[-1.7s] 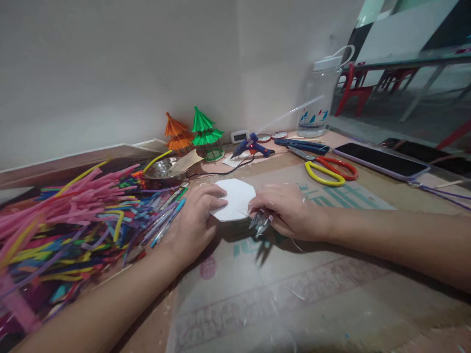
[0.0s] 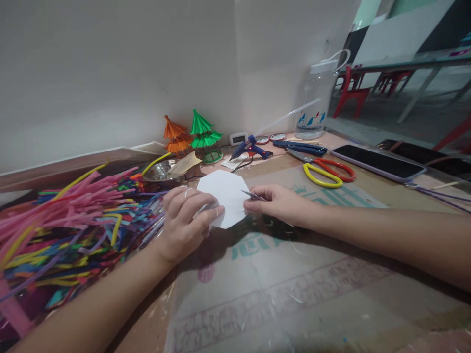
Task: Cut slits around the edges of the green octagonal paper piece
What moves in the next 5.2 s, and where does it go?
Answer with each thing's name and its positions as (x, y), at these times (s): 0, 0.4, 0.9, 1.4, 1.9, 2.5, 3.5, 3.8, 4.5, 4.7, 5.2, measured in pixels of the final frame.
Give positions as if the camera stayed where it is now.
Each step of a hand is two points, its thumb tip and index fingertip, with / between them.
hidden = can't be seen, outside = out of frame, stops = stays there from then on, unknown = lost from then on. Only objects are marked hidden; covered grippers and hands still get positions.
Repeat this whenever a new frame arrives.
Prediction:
green and white octagonal piece: (223, 199) (227, 191) (216, 187) (217, 187) (221, 189) (223, 191) (232, 194) (234, 201) stops
small metal thread snips: (255, 196) (258, 196) (254, 185) (253, 187) (248, 195) (247, 195) (269, 189) (266, 185) (252, 187) (251, 188) (249, 192)
left hand: (213, 209)/(220, 212) (227, 208)/(204, 167) (218, 192)/(210, 175) (218, 193)/(210, 176) (222, 195)/(217, 180) (222, 196)/(219, 183) (201, 186)/(229, 203) (225, 205)/(225, 202) (224, 204)/(222, 194) (221, 204)/(221, 195) (219, 211)/(223, 202)
right hand: (241, 207)/(245, 211) (245, 201)/(246, 204) (254, 189)/(251, 182) (253, 191)/(253, 184) (250, 199)/(249, 195) (249, 199)/(249, 194) (260, 191)/(251, 188) (251, 188)/(252, 192) (252, 188)/(242, 187) (252, 189)/(244, 188) (252, 192)/(246, 194)

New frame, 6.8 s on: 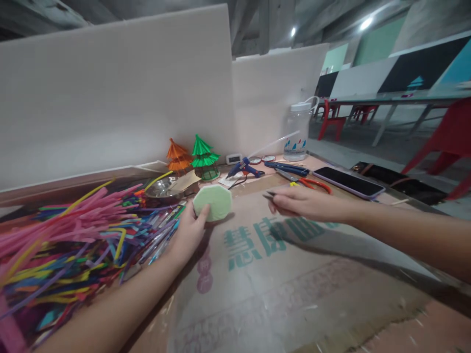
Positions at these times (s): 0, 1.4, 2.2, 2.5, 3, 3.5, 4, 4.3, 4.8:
green and white octagonal piece: (213, 203) (223, 214) (222, 214) (222, 214) (213, 204) (215, 205) (217, 205) (222, 209) (209, 201)
small metal thread snips: (272, 197) (238, 209) (238, 209) (237, 209) (244, 219) (247, 204) (238, 182) (254, 194) (231, 270)
left hand: (210, 203)/(208, 198) (214, 219)/(218, 212) (214, 218)/(219, 212) (214, 218)/(219, 212) (211, 203)/(210, 200) unknown
right hand: (270, 203)/(275, 218) (239, 211)/(229, 207) (239, 212)/(229, 208) (239, 211)/(230, 208) (243, 216)/(236, 219) (239, 211)/(235, 215) (242, 193)/(241, 197) (241, 197)/(240, 195) (221, 283)/(244, 286)

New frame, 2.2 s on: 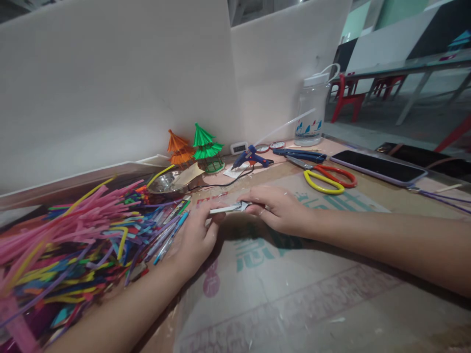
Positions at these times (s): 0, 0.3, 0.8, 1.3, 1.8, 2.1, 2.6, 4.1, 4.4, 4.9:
green and white octagonal piece: (227, 209) (227, 209) (218, 199) (220, 200) (222, 200) (227, 204) (213, 196) (229, 208) stops
small metal thread snips: (244, 204) (244, 204) (253, 216) (255, 199) (243, 173) (263, 186) (238, 278) (253, 199) (253, 201) (253, 197)
left hand: (219, 214)/(225, 207) (219, 214)/(224, 208) (215, 198)/(214, 195) unknown
right hand: (247, 208)/(234, 203) (246, 206)/(236, 203) (251, 213)/(243, 216) (245, 207)/(241, 212) (249, 186)/(248, 191) (248, 190)/(247, 188) (227, 296)/(255, 297) (255, 202)/(243, 197) (254, 204)/(244, 200) (256, 200)/(245, 196)

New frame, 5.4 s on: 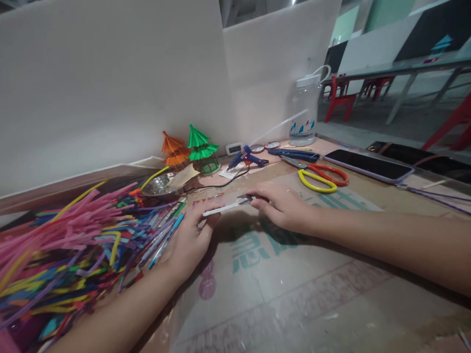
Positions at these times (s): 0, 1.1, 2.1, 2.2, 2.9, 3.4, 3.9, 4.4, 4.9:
green and white octagonal piece: (224, 208) (226, 212) (228, 216) (228, 216) (228, 211) (229, 213) stops
small metal thread snips: (247, 198) (243, 205) (243, 211) (243, 210) (249, 196) (248, 199) stops
left hand: (215, 215)/(221, 207) (216, 218)/(225, 210) (219, 223)/(228, 212) (220, 222)/(228, 213) (221, 215)/(223, 206) (217, 221)/(218, 207) (218, 221)/(219, 209) (220, 223)/(221, 210) (220, 223)/(222, 212)
right hand: (251, 200)/(242, 196) (250, 205)/(241, 203) (246, 213)/(239, 211) (247, 212)/(239, 210) (251, 198)/(242, 193) (250, 201)/(243, 196) (250, 202)/(243, 198) stops

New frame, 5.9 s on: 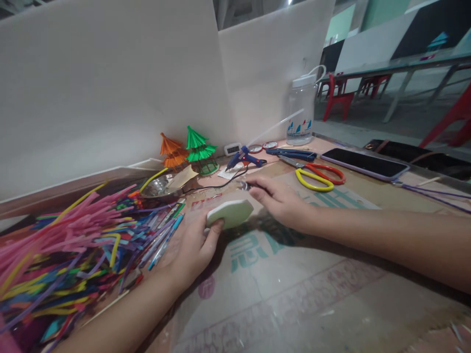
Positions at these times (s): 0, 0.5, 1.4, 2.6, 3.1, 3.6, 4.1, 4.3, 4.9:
green and white octagonal piece: (230, 214) (225, 209) (227, 208) (218, 200) (223, 202) (231, 205) (247, 174) (251, 165) (234, 194)
small metal thread snips: (246, 185) (244, 197) (246, 189) (246, 204) (255, 198) (256, 191) (268, 167) (272, 159) (260, 184)
left hand: (220, 221)/(221, 210) (214, 218)/(217, 208) (216, 214)/(219, 207) (214, 204)/(210, 197) (217, 206)/(214, 198) (196, 196)/(208, 208) (275, 261)/(270, 237) (252, 205)/(248, 198) (213, 195)/(209, 186)
right hand: (249, 190)/(240, 188) (247, 202)/(239, 197) (249, 192)/(242, 192) (244, 203)/(249, 214) (243, 204)/(244, 203) (241, 195)/(248, 203) unknown

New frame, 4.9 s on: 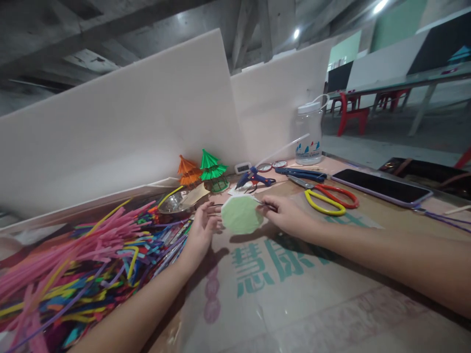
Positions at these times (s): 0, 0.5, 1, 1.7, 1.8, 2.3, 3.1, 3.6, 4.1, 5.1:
green and white octagonal piece: (242, 214) (234, 220) (235, 221) (236, 223) (236, 223) (235, 223) (236, 224) (237, 223) (238, 224) (237, 227)
small metal thread snips: (267, 205) (257, 208) (254, 214) (252, 220) (252, 220) (251, 220) (251, 221) (255, 217) (254, 220) (251, 225)
left hand: (222, 215)/(219, 205) (225, 225)/(227, 223) (224, 227)/(232, 220) (221, 233)/(232, 222) (220, 233)/(232, 222) (220, 235)/(231, 222) (223, 232)/(232, 223) (222, 232)/(232, 223) (221, 236)/(234, 222) (224, 234)/(235, 226)
right hand: (256, 207)/(262, 214) (257, 214)/(252, 212) (257, 215)/(249, 212) (255, 222)/(248, 219) (255, 223)/(249, 220) (256, 222)/(250, 220) (256, 222)/(249, 220) (257, 221)/(251, 217) (256, 223)/(249, 219) (255, 227)/(247, 224)

